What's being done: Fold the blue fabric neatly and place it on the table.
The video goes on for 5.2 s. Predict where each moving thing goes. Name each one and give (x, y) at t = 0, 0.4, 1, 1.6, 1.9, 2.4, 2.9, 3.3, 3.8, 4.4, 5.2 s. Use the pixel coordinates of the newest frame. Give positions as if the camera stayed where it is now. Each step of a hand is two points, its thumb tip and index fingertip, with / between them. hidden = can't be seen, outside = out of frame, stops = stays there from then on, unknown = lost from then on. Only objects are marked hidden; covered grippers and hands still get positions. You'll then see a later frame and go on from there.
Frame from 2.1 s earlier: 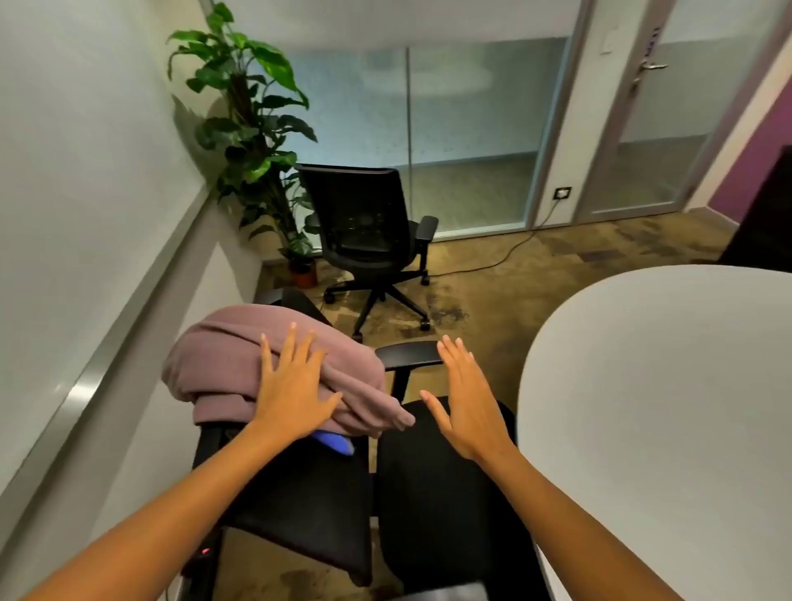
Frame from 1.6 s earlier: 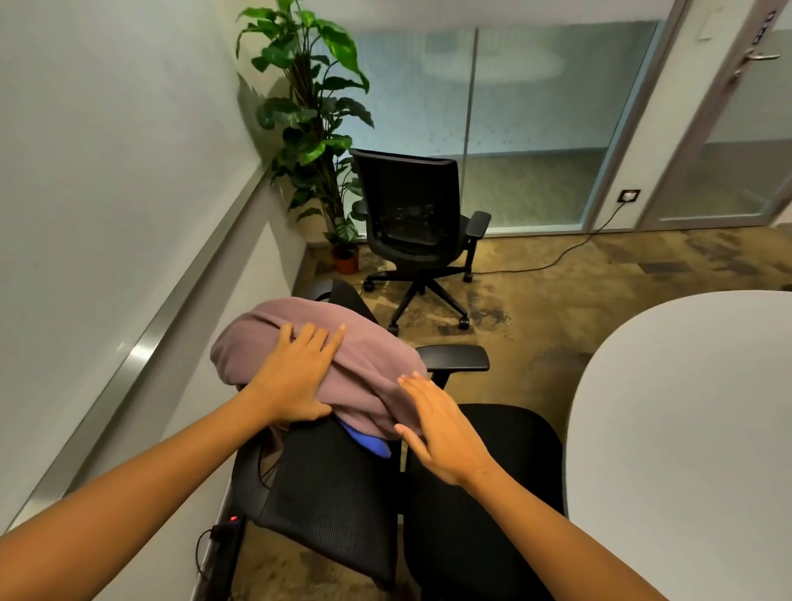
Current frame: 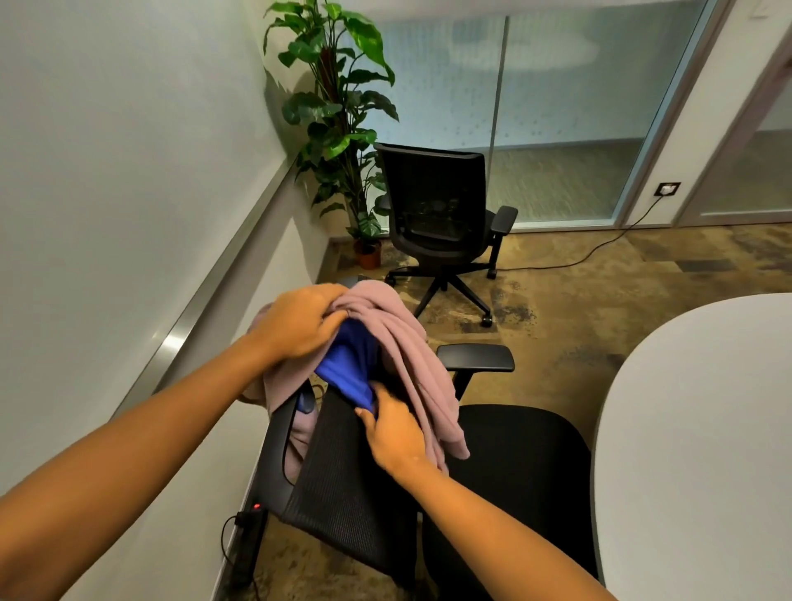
pink hoodie: (371, 316) (368, 239) (567, 345) outside outside outside outside stops
blue and grey cloth: (349, 366) (367, 316) (664, 387) outside outside outside outside outside outside outside hidden
left hand: (344, 305)/(348, 298) (350, 225)/(347, 218) (707, 271)/(690, 255) outside outside outside outside outside outside outside unknown
right hand: (362, 404)/(370, 377) (401, 361)/(401, 349) (791, 463)/outside outside outside outside unknown

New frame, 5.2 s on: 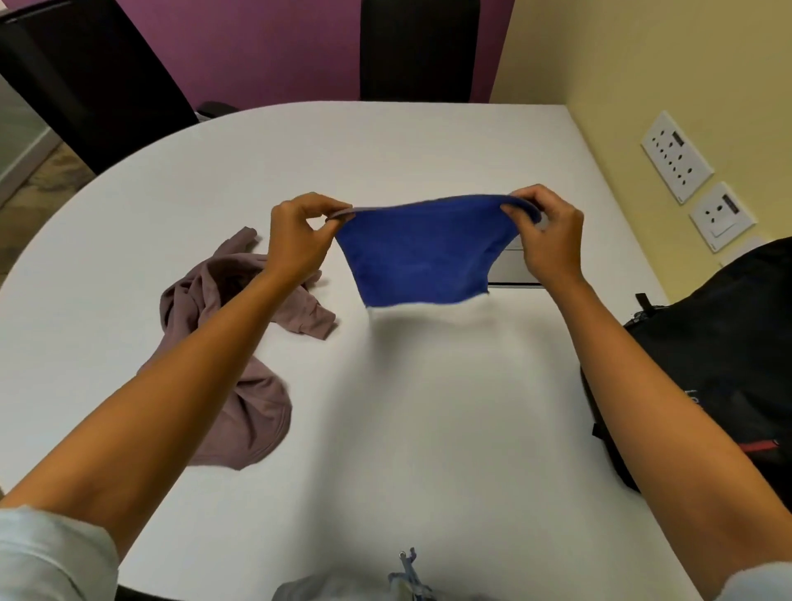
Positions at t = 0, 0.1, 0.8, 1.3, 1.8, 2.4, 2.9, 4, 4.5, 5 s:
blue and grey cloth: (427, 250) (423, 258) (429, 379) (427, 406) (428, 382) (425, 377) (423, 376) (423, 383) (413, 379) (394, 366)
left hand: (343, 219)/(347, 214) (344, 247)/(349, 238) (359, 450)/(364, 447) (369, 418)/(365, 424) (372, 348)/(376, 355) (373, 332)/(368, 322) (416, 397)/(403, 355) (402, 420)/(383, 364) (429, 370)/(415, 363) (403, 355)/(408, 356)
right hand: (508, 215)/(507, 214) (503, 249)/(503, 244) (483, 455)/(490, 454) (480, 421)/(481, 427) (481, 355)/(476, 355) (484, 352)/(486, 353) (421, 379)/(435, 349) (467, 392)/(488, 391) (458, 383)/(467, 373) (398, 382)/(401, 370)

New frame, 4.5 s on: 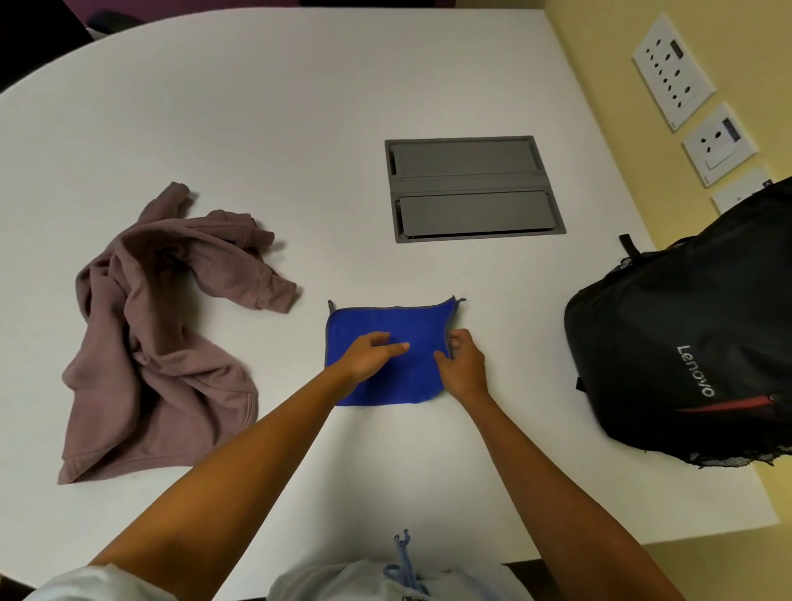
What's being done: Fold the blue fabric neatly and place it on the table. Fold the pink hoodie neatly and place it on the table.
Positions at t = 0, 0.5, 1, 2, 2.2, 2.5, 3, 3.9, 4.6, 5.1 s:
blue and grey cloth: (390, 353) (367, 343) (359, 355) (364, 351) (381, 342) (416, 331) (477, 300) (506, 289) (500, 300) (500, 300)
left hand: (407, 344)/(391, 333) (377, 329)/(382, 327) (340, 362)/(323, 333) (346, 394)/(345, 345) (365, 385)/(362, 336) (399, 378)/(394, 321) (393, 388)/(388, 314) (394, 391)/(382, 327) (356, 410)/(331, 372) (179, 419)/(153, 401)
right hand: (439, 353)/(448, 341) (373, 362)/(376, 347) (372, 395)/(373, 369) (358, 386)/(369, 351) (378, 365)/(383, 331) (411, 362)/(420, 326) (464, 331)/(476, 299) (490, 323)/(505, 297) (435, 371)/(427, 357) (326, 387)/(312, 368)

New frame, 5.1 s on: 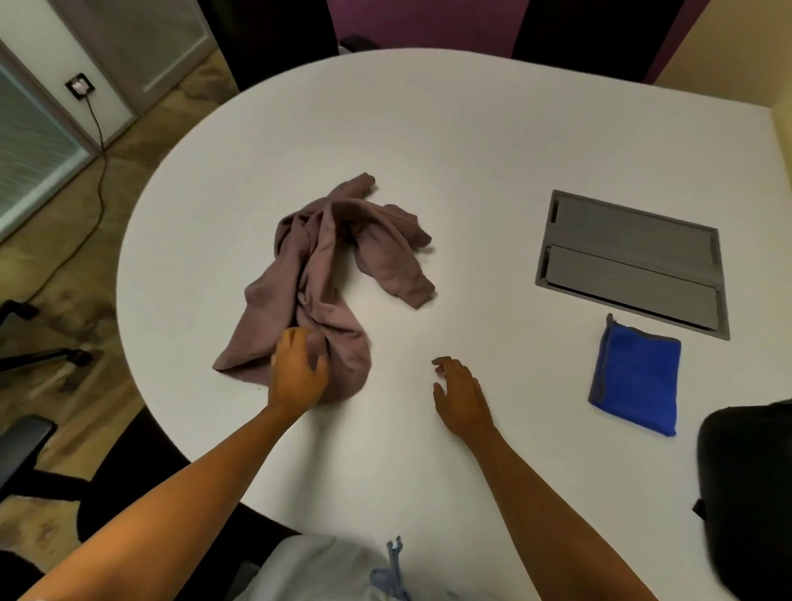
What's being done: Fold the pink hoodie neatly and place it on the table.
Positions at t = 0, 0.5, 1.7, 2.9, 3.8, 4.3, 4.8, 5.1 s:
pink hoodie: (316, 285) (316, 289) (329, 306) (365, 197) (384, 284) (386, 251) stops
left hand: (317, 356)/(305, 334) (241, 338)/(236, 342) (278, 236)/(254, 207) (103, 65)/(126, 62) (171, 132)/(179, 118) (221, 111)/(228, 111) (331, 233)/(315, 197) (319, 286)/(294, 286)
right hand: (435, 385)/(430, 364) (361, 366)/(355, 349) (314, 227)/(314, 219) outside (547, 122)/(553, 133) (535, 90)/(535, 105) (439, 205)/(447, 185) (445, 284)/(450, 270)

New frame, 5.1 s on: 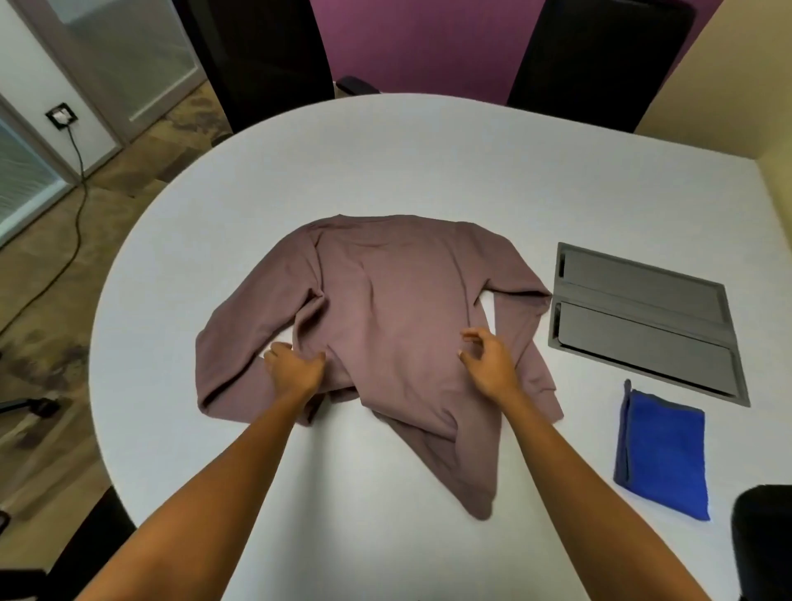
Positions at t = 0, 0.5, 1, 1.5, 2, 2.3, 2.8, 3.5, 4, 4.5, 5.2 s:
pink hoodie: (396, 325) (397, 326) (398, 363) (401, 380) (400, 399) (394, 399) (391, 391) (389, 381) (387, 389) (395, 381) (376, 392)
left hand: (322, 357)/(293, 356) (349, 395)/(335, 384) (305, 368)/(304, 384) (314, 489)/(316, 484) (282, 580)/(271, 567) (283, 564)/(265, 562) (217, 454)/(210, 463) (189, 411)/(192, 408) (257, 404)/(269, 364) (279, 483)/(287, 451) (242, 491)/(240, 501)
right hand: (459, 355)/(464, 338) (490, 437)/(508, 430) (521, 450)/(516, 457) (526, 478)/(524, 477) (541, 533)/(558, 530) (523, 504)/(539, 480) (403, 462)/(402, 438) (365, 492)/(365, 430) (373, 406)/(380, 399) (414, 400)/(414, 414) (385, 395)/(393, 394)

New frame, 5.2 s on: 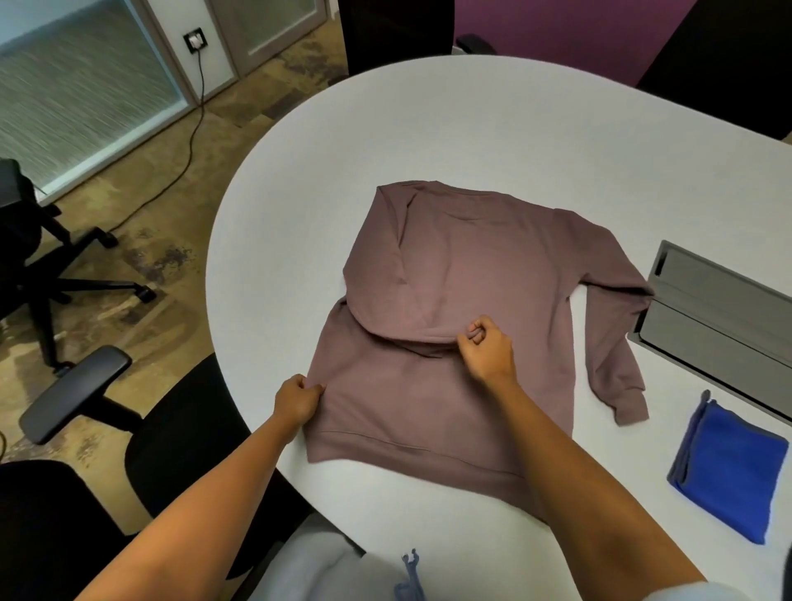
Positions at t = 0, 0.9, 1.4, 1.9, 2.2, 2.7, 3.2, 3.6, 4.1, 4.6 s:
pink hoodie: (452, 335) (488, 347) (503, 353) (507, 351) (505, 350) (508, 340) (497, 338) stops
left hand: (320, 386)/(316, 394) (394, 392)/(410, 355) (444, 453)/(449, 428) (448, 455)/(451, 437) (465, 385)/(472, 400) (435, 398)/(429, 389) (410, 431)/(382, 406) (403, 435)/(377, 423) (452, 324)/(436, 309) (490, 237)/(472, 235)
right hand: (462, 337)/(470, 338) (675, 240)/(689, 233) (696, 303)/(692, 305) (720, 258)/(722, 251) (538, 327)/(550, 312) (457, 449)/(435, 441) (474, 443)/(451, 426) (482, 439)/(486, 408) (503, 354)/(511, 347) (501, 281)/(511, 277)

